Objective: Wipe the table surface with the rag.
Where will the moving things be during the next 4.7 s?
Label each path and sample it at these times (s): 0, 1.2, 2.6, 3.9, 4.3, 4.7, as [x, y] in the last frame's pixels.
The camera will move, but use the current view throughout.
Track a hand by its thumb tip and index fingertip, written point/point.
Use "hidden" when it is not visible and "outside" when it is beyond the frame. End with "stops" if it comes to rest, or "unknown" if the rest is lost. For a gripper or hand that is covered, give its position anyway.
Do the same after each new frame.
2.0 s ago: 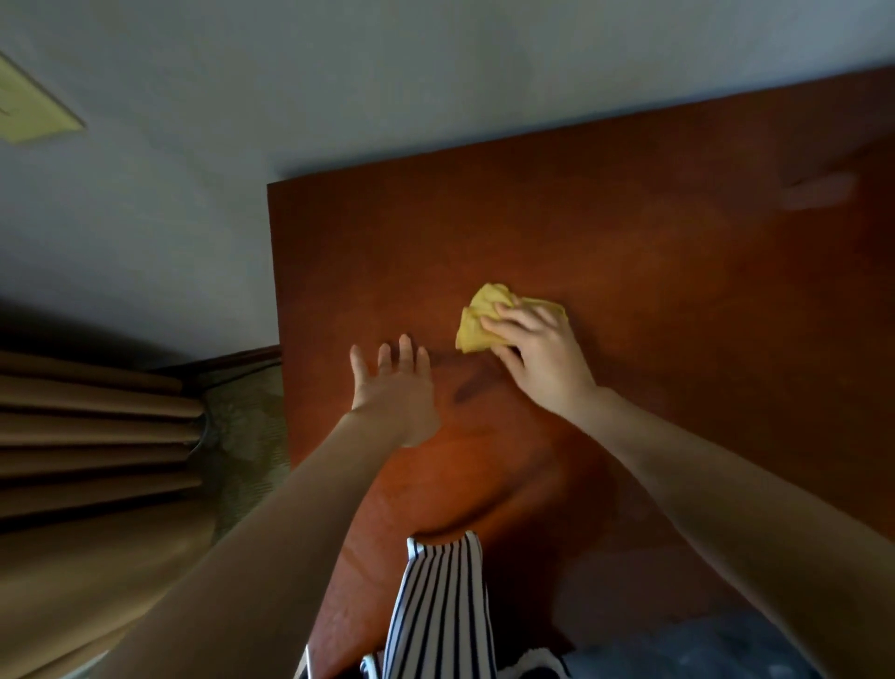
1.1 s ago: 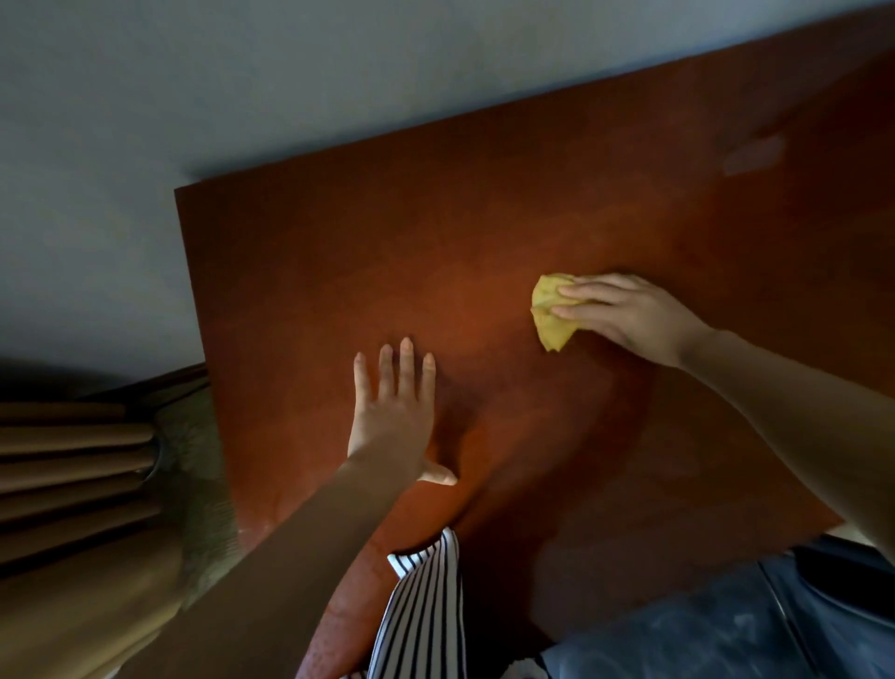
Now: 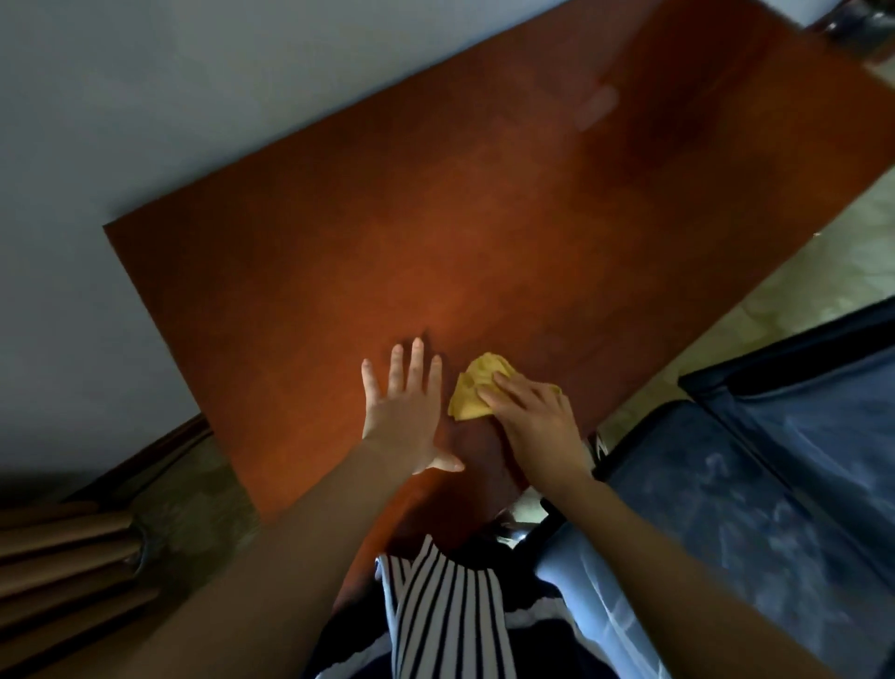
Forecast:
yellow rag: [485, 386] [565, 303] [597, 351] [247, 460] [189, 358] [136, 273]
left hand: [462, 464]/[433, 348] [494, 471]/[482, 351] [472, 530]/[465, 406] [251, 515]/[200, 440] [206, 427]/[148, 370] [164, 328]/[111, 284]
right hand: [502, 416]/[484, 393] [567, 325]/[558, 296] [598, 372]/[599, 347] [262, 476]/[246, 463] [209, 374]/[180, 367] [141, 286]/[122, 276]

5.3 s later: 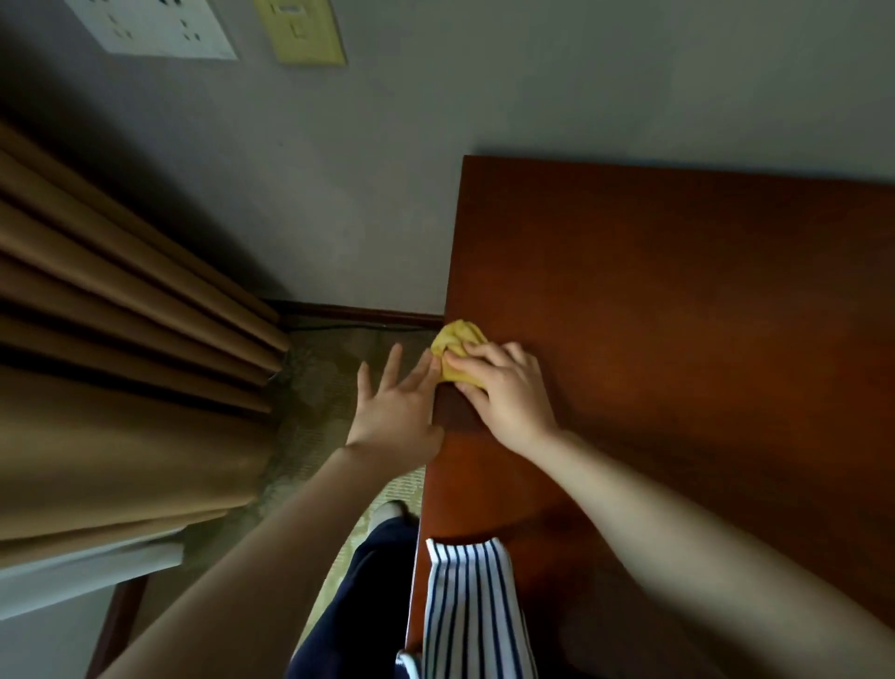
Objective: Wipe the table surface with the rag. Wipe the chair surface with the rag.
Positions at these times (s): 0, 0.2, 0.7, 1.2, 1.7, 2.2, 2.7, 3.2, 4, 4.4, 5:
yellow rag: [459, 350] [471, 412] [645, 534] [830, 661] outside hidden outside outside outside outside outside
left hand: [436, 416]/[437, 344] [456, 474]/[454, 404] [617, 602]/[630, 518] outside/[871, 611] unknown
right hand: [461, 387]/[448, 360] [473, 452]/[460, 420] [652, 579]/[630, 534] outside/[853, 631] outside unknown

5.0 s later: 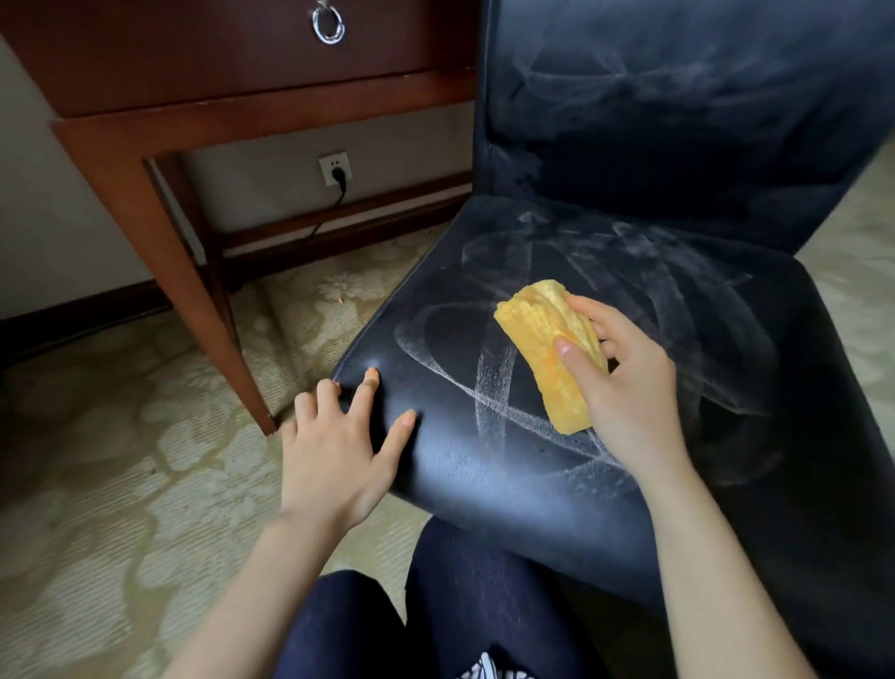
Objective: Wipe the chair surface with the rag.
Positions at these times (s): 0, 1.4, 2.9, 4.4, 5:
yellow rag: [552, 353] [594, 464] [481, 484] [552, 484] [879, 472]
black leather office chair: [594, 364] [633, 369] [722, 474] stops
left hand: [410, 414]/[367, 370] [498, 566]/[429, 438] [401, 495]/[430, 498] [476, 457]/[372, 308] [540, 465]/[522, 407]
right hand: [559, 339]/[560, 291] [590, 506]/[588, 461] [546, 466]/[532, 446] [648, 476]/[654, 412] outside

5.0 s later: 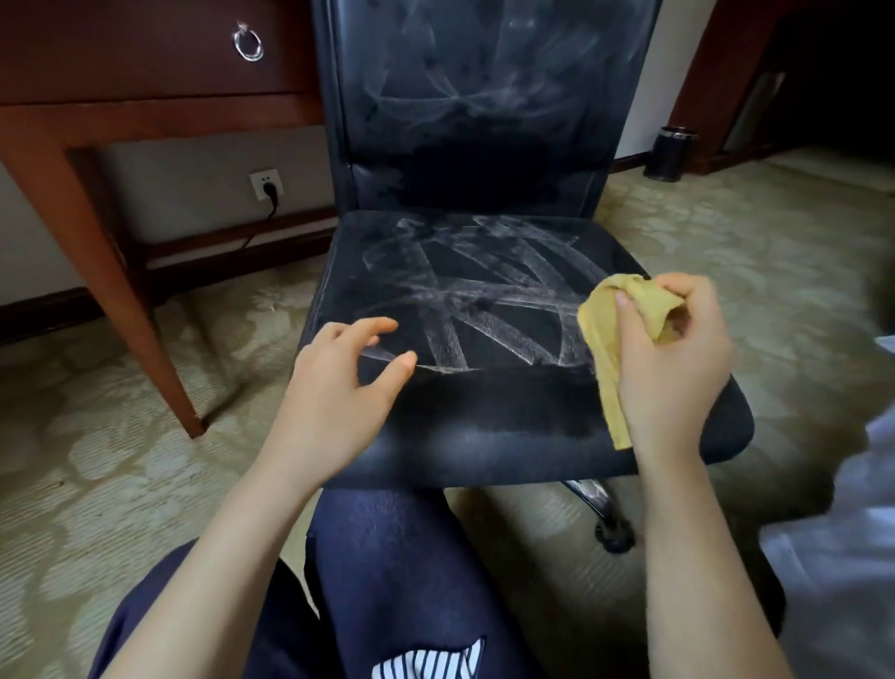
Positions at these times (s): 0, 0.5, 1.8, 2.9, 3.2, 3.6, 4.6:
yellow rag: [620, 329] [512, 398] [456, 377] [386, 423] [377, 345] [314, 334] [453, 376]
black leather office chair: [503, 322] [495, 320] [512, 328] [456, 347] [439, 344] [440, 339] [468, 338]
left hand: [411, 354]/[401, 318] [394, 474]/[298, 369] [380, 479]/[304, 382] [325, 490]/[246, 391] [327, 488]/[245, 394] [308, 464]/[212, 396] [266, 494]/[274, 395]
right hand: [624, 289]/[639, 290] [467, 422]/[482, 382] [451, 398]/[420, 353] [397, 469]/[332, 435] [379, 361]/[336, 330] [280, 360]/[268, 362] [473, 407]/[412, 364]

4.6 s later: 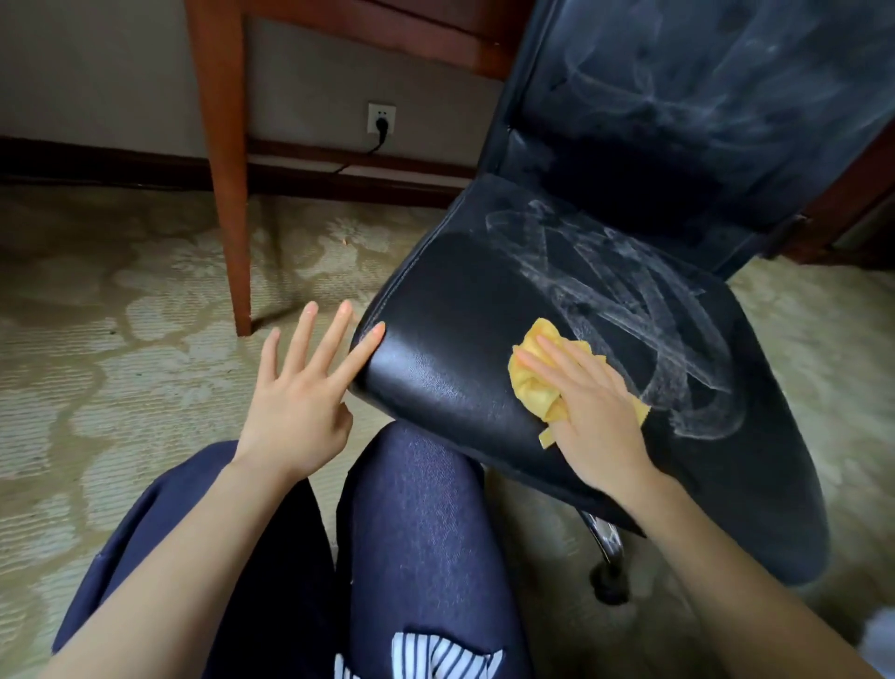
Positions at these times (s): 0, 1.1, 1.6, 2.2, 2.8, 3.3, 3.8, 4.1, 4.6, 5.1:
yellow rag: [557, 375] [589, 498] [491, 404] [425, 330] [504, 484] [416, 315] [493, 485] [556, 442] [502, 270] [511, 323]
black leather office chair: [587, 343] [577, 332] [575, 334] [576, 324] [568, 327] [568, 327] [568, 327] [568, 327] [585, 325] [606, 333]
left hand: [326, 419]/[370, 327] [341, 440]/[405, 357] [350, 443]/[397, 352] [354, 419]/[368, 331] [357, 447]/[422, 368] [335, 409]/[358, 327] [363, 401]/[368, 334] [398, 372]/[382, 309] [448, 361]/[431, 310] [426, 304]/[427, 286]
right hand: [568, 414]/[516, 347] [616, 559]/[541, 516] [511, 433]/[456, 423] [412, 355]/[378, 338] [515, 525]/[470, 516] [389, 340]/[377, 330] [496, 533]/[471, 533] [586, 470]/[503, 436] [477, 267]/[465, 253] [501, 327]/[476, 298]

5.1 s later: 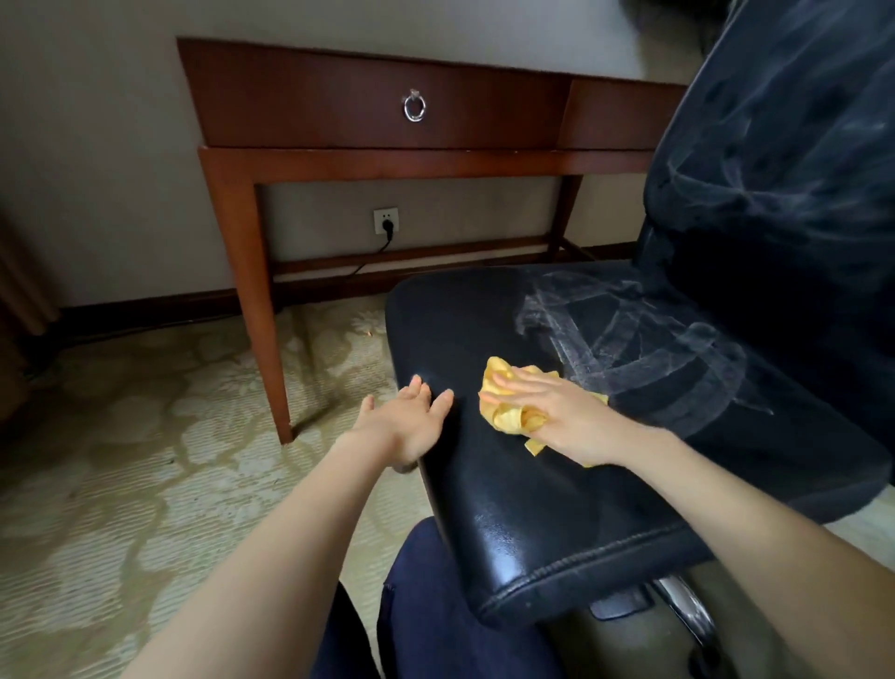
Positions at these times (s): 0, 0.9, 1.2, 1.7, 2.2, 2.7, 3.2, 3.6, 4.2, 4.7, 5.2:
yellow rag: [520, 403] [557, 358] [526, 308] [529, 344] [556, 481] [690, 494] [840, 440] [740, 470] [525, 543] [754, 491] [876, 491]
black leather office chair: [615, 399] [602, 396] [587, 377] [583, 382] [597, 392] [594, 396] [589, 396] [589, 394] [593, 395] [587, 400] [580, 399]
left hand: [435, 399]/[436, 378] [487, 400]/[462, 355] [471, 388]/[455, 346] [459, 377]/[455, 354] [462, 387]/[454, 360] [461, 397]/[455, 365] [471, 402]/[461, 372] [466, 400]/[460, 371] [458, 389]/[456, 362] stops
right hand: [510, 409]/[482, 384] [568, 367]/[524, 340] [513, 299]/[509, 291] [525, 353]/[497, 334] [539, 509]/[510, 448] [675, 500]/[659, 459] [827, 425]/[808, 435] [729, 455]/[697, 463] [481, 562]/[481, 507] [739, 490]/[727, 454] [863, 475]/[863, 461]

